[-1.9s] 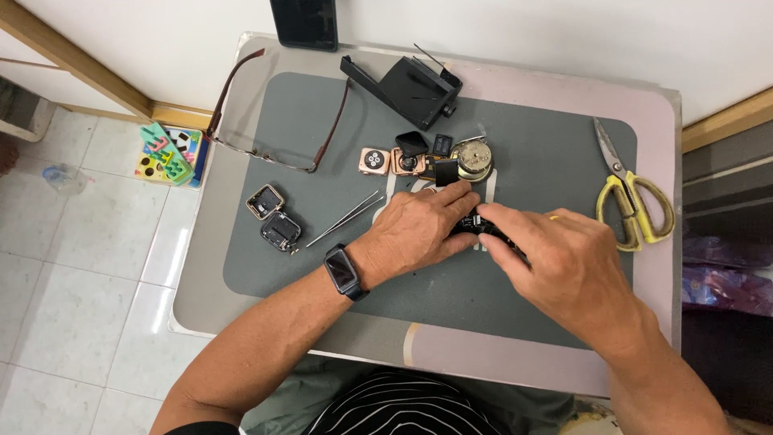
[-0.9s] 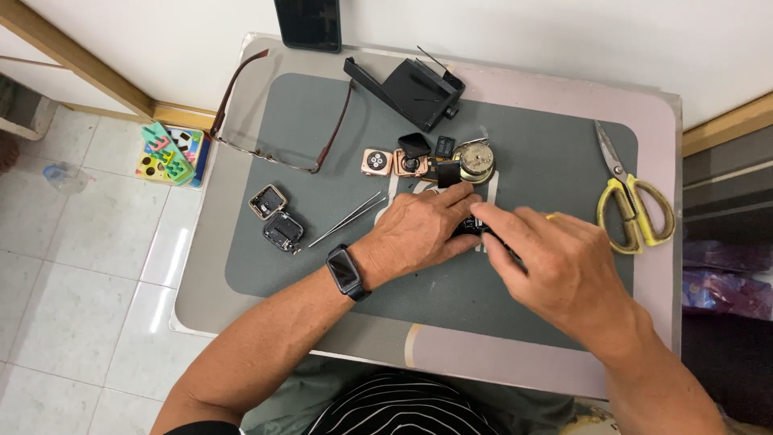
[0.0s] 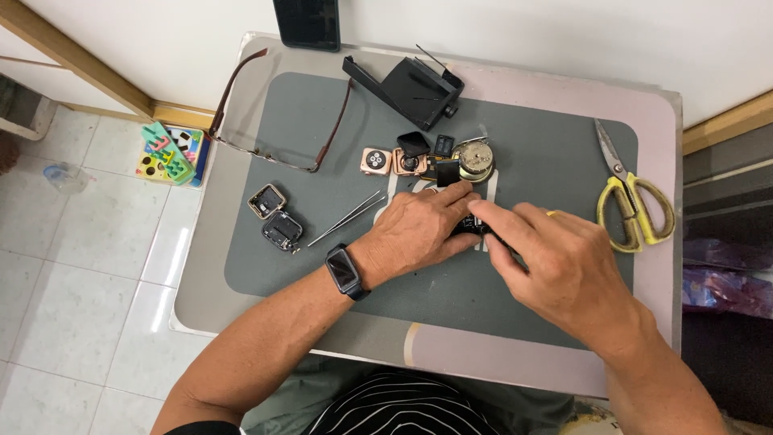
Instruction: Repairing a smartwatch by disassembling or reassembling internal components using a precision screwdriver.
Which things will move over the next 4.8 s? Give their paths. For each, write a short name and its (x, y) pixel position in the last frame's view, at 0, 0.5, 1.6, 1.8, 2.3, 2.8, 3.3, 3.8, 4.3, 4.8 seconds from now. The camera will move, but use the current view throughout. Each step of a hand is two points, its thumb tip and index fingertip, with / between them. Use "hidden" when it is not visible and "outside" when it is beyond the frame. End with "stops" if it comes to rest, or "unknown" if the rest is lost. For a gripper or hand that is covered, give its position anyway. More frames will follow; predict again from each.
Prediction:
black precision screwdriver: (508, 248) (513, 248) (518, 233) (520, 231) (525, 231) (536, 221) (557, 201) (572, 179) (573, 180) (587, 201)
left hand: (478, 235)/(475, 197) (476, 236)/(475, 195) (475, 236)/(475, 194) (474, 236)/(475, 194) (475, 237)/(482, 195) (477, 227)/(475, 205) (466, 200)/(462, 197) (467, 145)/(466, 145) (473, 177)/(486, 172) (554, 433)/(562, 390)
right hand: (500, 224)/(475, 204) (483, 235)/(519, 248) (509, 231)/(491, 197) (503, 227)/(494, 194) (515, 227)/(500, 195) (525, 218)/(519, 182) (542, 192)/(550, 160) (565, 168)/(574, 133) (559, 173)/(565, 133) (579, 191)/(583, 159)

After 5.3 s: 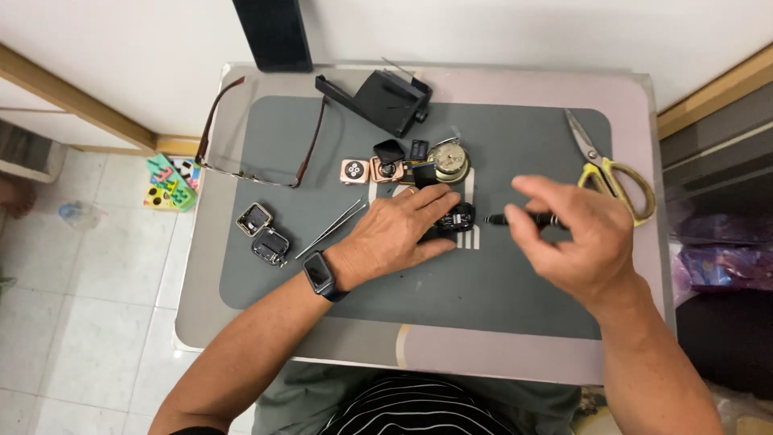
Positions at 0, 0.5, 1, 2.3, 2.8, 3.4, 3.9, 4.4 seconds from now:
black precision screwdriver: (529, 219) (509, 233) (509, 228) hidden (466, 228) (482, 230) (485, 227) (488, 227)
right hand: (514, 202)/(519, 183) (489, 214)/(494, 203) (482, 215)/(487, 195) (455, 223)/(438, 207) (458, 222)/(449, 206) (460, 222)/(464, 213) (487, 219)/(457, 202) (483, 215)/(461, 203)

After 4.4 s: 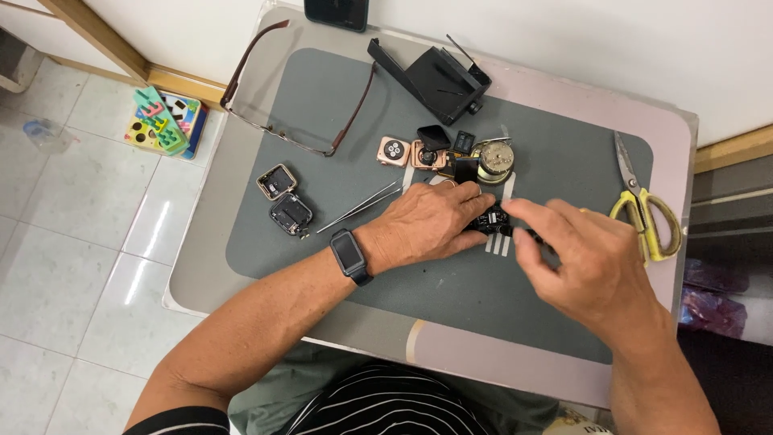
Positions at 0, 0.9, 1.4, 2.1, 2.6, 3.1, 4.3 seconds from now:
black precision screwdriver: (533, 237) (521, 236) (520, 236) (532, 240) (519, 238) (514, 240) (526, 237)
right hand: (527, 222)/(510, 206) (525, 230)/(508, 210) (523, 232)/(506, 213) (505, 227)/(512, 213) (505, 239)/(499, 204) (521, 239)/(494, 217) (525, 228)/(510, 198)

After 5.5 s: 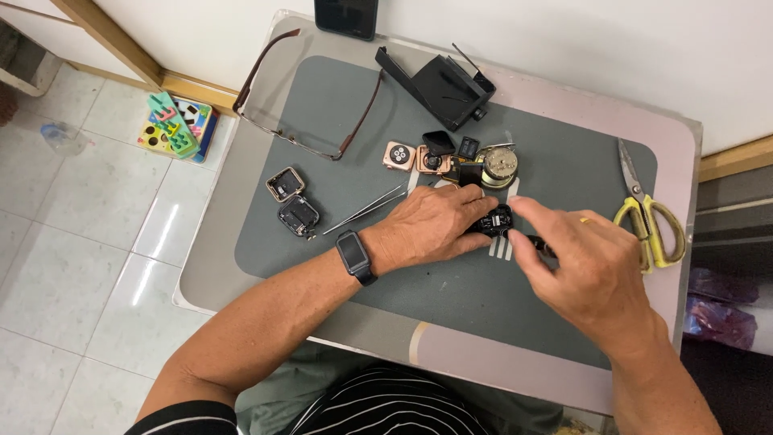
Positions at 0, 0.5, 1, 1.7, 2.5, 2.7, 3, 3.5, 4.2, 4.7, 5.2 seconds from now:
black precision screwdriver: (539, 244) (536, 244) (526, 244) (543, 245) (529, 248) (525, 244) (523, 243) (535, 246) (535, 243) (541, 247) (530, 243)
right hand: (518, 224)/(517, 203) (509, 229)/(518, 209) (521, 233)/(502, 205) (515, 228)/(519, 204) (504, 236)/(507, 204) (526, 241)/(503, 204) (525, 239)/(503, 207) (506, 230)/(515, 207) (518, 229)/(512, 205) (508, 225)/(517, 208) (519, 236)/(507, 203)

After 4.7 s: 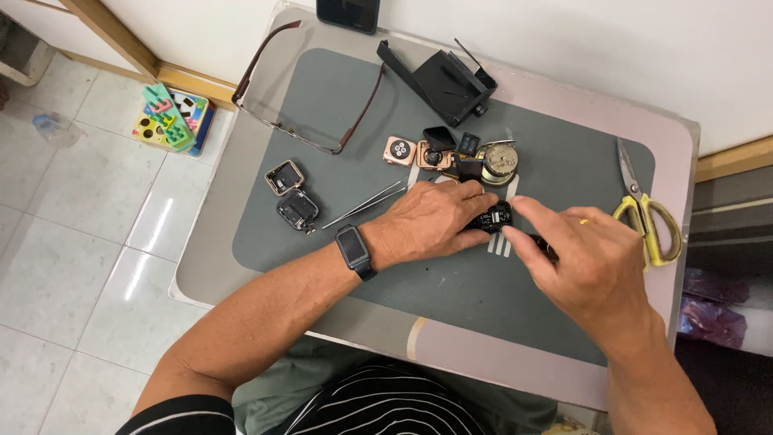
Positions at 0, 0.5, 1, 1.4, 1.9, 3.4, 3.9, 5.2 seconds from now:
right hand: (508, 221)/(518, 205) (519, 232)/(508, 200) (524, 232)/(511, 196) (499, 232)/(528, 190) (520, 232)/(508, 200) (516, 231)/(515, 193) (530, 245)/(506, 205) (520, 228)/(513, 195)

